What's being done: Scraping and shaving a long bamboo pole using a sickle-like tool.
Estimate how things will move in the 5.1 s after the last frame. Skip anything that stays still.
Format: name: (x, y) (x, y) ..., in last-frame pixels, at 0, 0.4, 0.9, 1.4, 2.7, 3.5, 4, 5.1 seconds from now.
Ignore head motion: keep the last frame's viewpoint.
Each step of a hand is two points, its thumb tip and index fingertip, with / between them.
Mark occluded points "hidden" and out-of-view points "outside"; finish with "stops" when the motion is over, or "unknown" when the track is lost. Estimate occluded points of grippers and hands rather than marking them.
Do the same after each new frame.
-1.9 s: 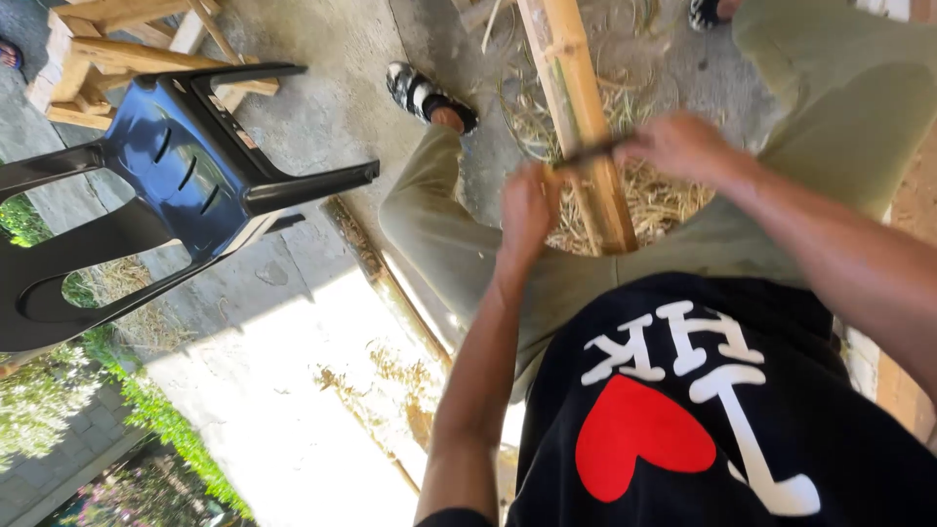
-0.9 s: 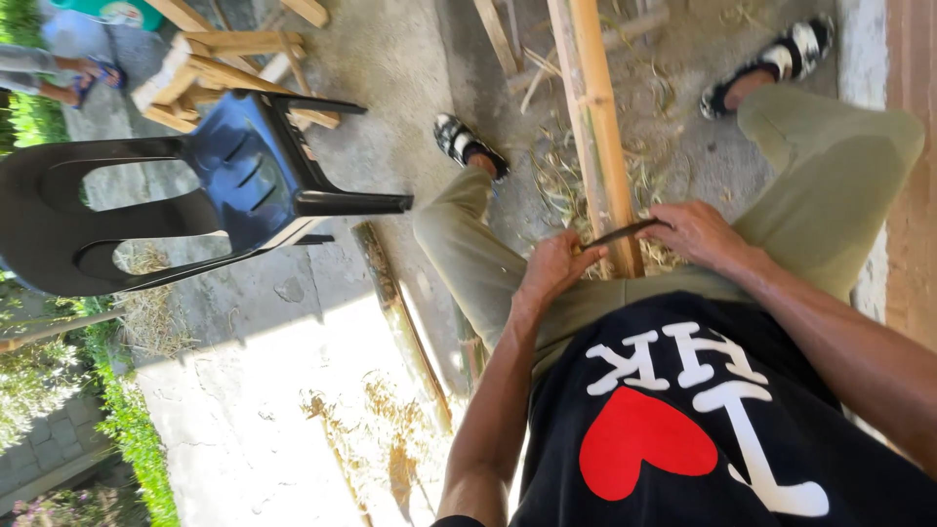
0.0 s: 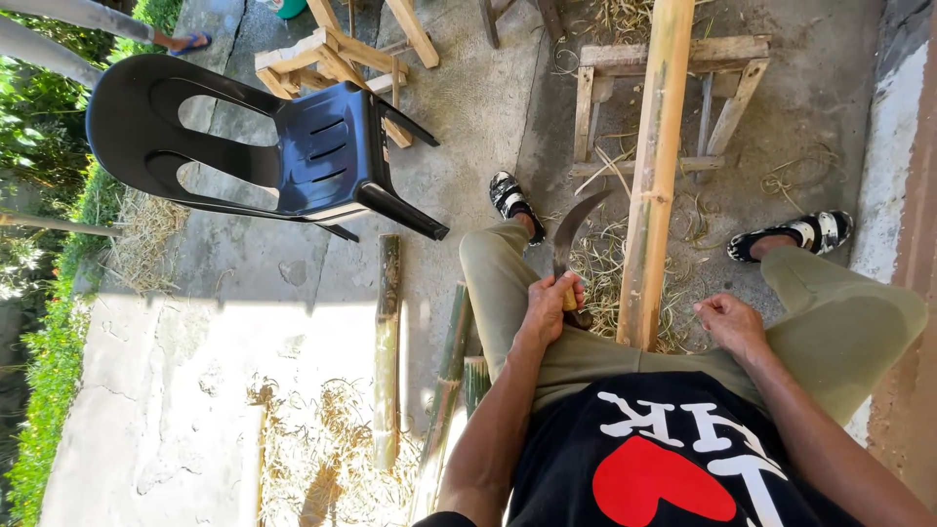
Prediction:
curved sickle with yellow handle: (562, 249) (564, 246) (564, 247) (560, 245) (624, 237) (639, 237) stops
left hand: (571, 273)/(576, 278) (573, 272)/(578, 277) (572, 271)/(578, 274) (571, 271)/(577, 272) (624, 251)/(612, 268) (644, 242)/(627, 258) (640, 249)/(621, 270) (641, 245)/(621, 268)
right hand: (696, 308)/(702, 309) (694, 308)/(701, 311) (694, 309)/(701, 310) (694, 309)/(700, 313) (744, 211)/(743, 214) (699, 212)/(702, 220) (702, 200)/(707, 207) (698, 217)/(701, 229)

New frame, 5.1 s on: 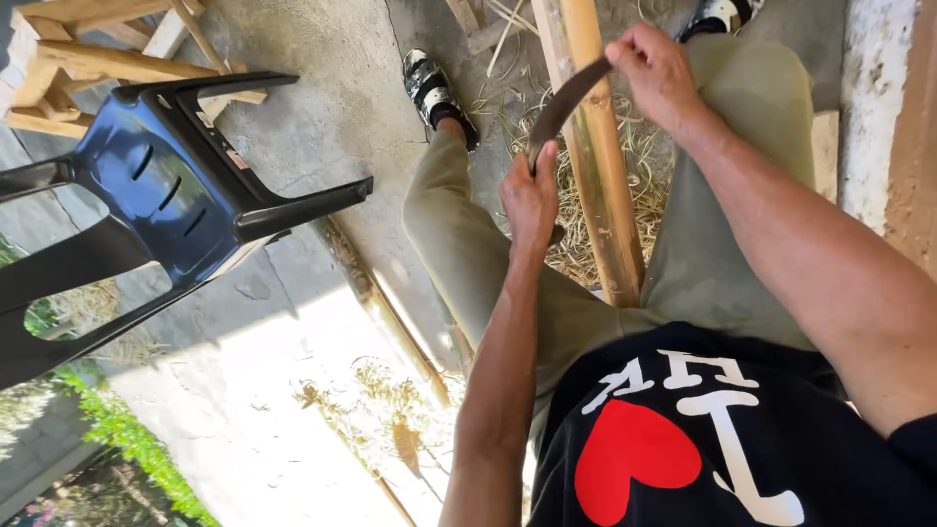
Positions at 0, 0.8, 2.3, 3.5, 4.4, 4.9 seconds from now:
left hand: (550, 147)/(540, 178) (561, 162)/(548, 185) (546, 147)/(529, 172) (545, 169)/(528, 188) (544, 159)/(528, 179) (542, 153)/(526, 180)
right hand: (607, 59)/(616, 72) (614, 59)/(628, 71) (604, 52)/(615, 58) (609, 75)/(619, 88) (607, 86)/(616, 93) (603, 76)/(612, 81)

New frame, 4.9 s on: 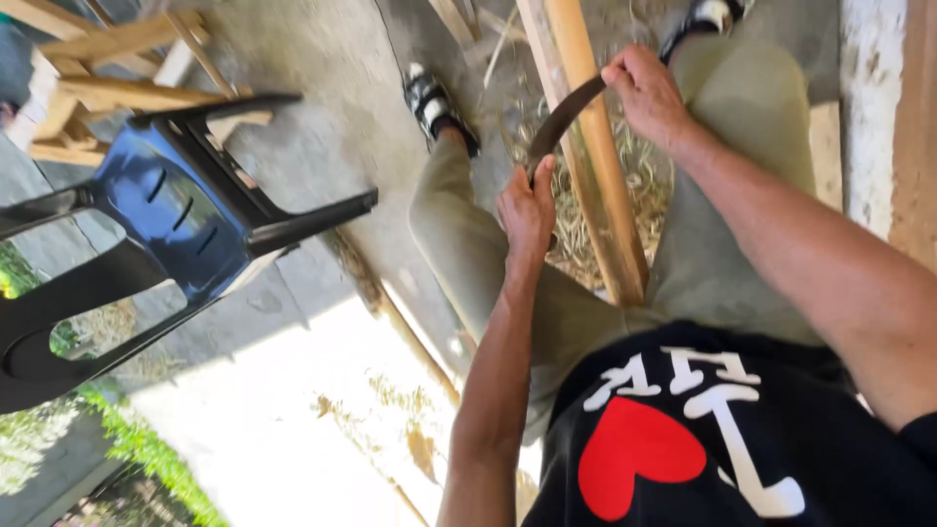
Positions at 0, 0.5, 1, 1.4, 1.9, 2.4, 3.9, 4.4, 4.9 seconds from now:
curved sickle with yellow handle: (546, 139) (559, 176) (578, 190) (570, 145) (577, 169) (584, 109) (587, 122) (588, 149) (584, 173)
left hand: (550, 161)/(535, 188) (572, 195)/(564, 219) (610, 201)/(558, 208) (597, 157)/(548, 154) (599, 184)/(546, 177) (609, 124)/(555, 121) (613, 134)/(562, 140) (613, 170)/(562, 168) (608, 180)/(558, 181)
right hand: (608, 81)/(618, 86) (629, 112)/(633, 120) (657, 100)/(640, 144) (641, 71)/(634, 119) (650, 80)/(647, 115) (665, 39)/(657, 87) (653, 34)/(646, 79) (652, 54)/(651, 96) (644, 72)/(650, 116)

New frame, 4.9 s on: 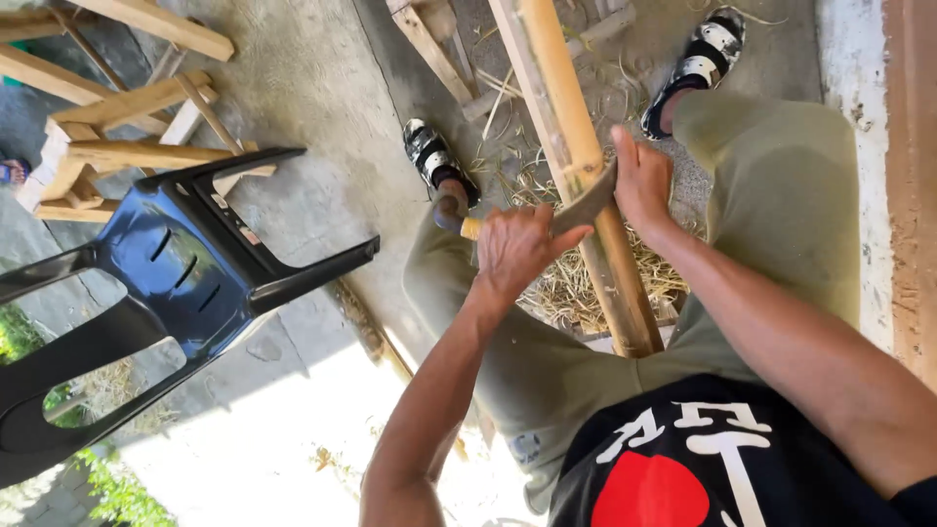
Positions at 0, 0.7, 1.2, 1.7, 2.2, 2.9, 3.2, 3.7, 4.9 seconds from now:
curved sickle with yellow handle: (565, 218) (556, 206) (555, 199) (549, 171) (570, 171) (565, 191) (564, 179) (564, 190) (558, 239)
left hand: (586, 226)/(540, 228) (581, 221)/(531, 220) (581, 211)/(530, 208) (577, 213)/(534, 192) (585, 206)/(536, 185) (586, 206)/(538, 192) (588, 197)/(538, 190) (589, 206)/(539, 198) (582, 249)/(536, 247)
right hand: (616, 124)/(626, 163) (623, 120)/(628, 157) (630, 117)/(629, 161) (637, 122)/(632, 166) (643, 111)/(637, 160) (633, 105)/(634, 148) (633, 95)/(632, 142) (630, 102)/(636, 148) (618, 162)/(620, 199)

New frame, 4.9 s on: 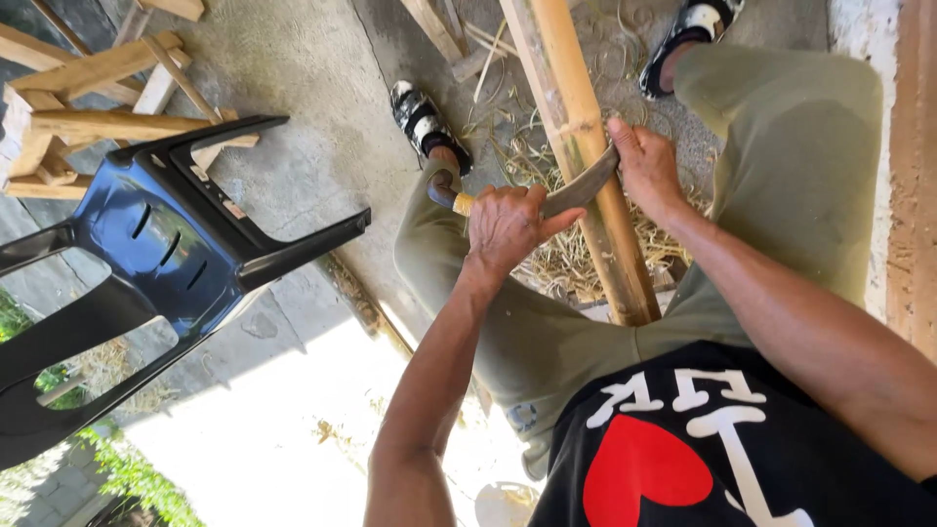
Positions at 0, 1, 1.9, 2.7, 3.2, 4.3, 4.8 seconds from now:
curved sickle with yellow handle: (556, 202) (557, 190) (564, 187) (557, 149) (559, 188) (542, 150) (323, 225)
long shaved bamboo pole: (571, 111) (571, 111) (571, 111) (571, 111) (571, 111) (571, 111) (548, 161)
left hand: (582, 211)/(534, 210) (580, 205)/(529, 196) (589, 204)/(538, 187) (584, 175)/(532, 160) (580, 204)/(535, 184) (570, 173)/(523, 172) (342, 238)/(369, 225)
right hand: (618, 122)/(620, 162) (630, 113)/(631, 157) (640, 106)/(640, 150) (636, 88)/(635, 134) (641, 104)/(632, 152) (637, 53)/(621, 103) (557, 221)/(605, 181)

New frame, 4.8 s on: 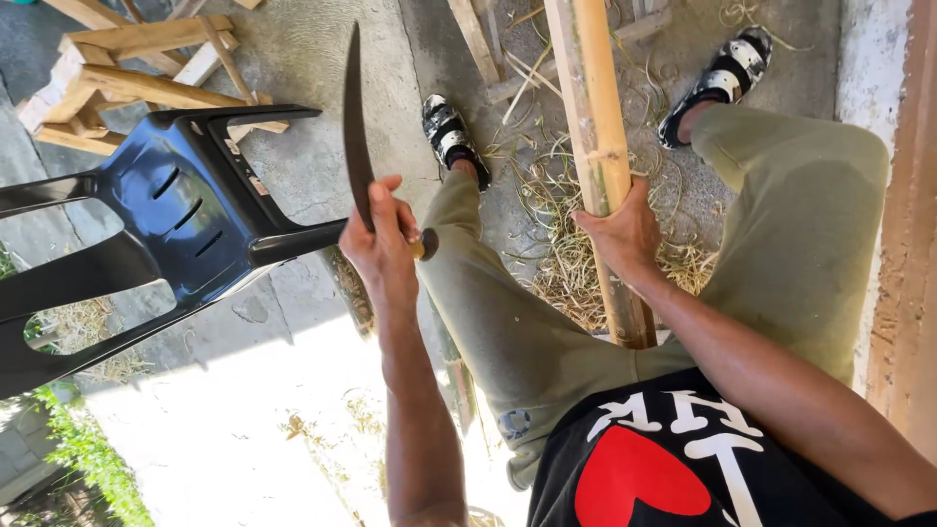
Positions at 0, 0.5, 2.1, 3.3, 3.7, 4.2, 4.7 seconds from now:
curved sickle with yellow handle: (360, 173) (427, 220) (427, 155) outside (581, 41) (600, 154) (592, 186)
long shaved bamboo pole: (599, 135) (599, 156) (596, 128) (593, 139) stops
left hand: (378, 187)/(403, 183) (442, 260)/(432, 241) (432, 205)/(444, 219) outside (573, 59)/(545, 78) (597, 178)/(565, 193) (587, 202)/(562, 193)
right hand: (574, 217)/(625, 186) (579, 224)/(622, 202) (585, 203)/(614, 179) outside (629, 46)/(645, 35) (643, 164)/(663, 167) (641, 197)/(655, 207)

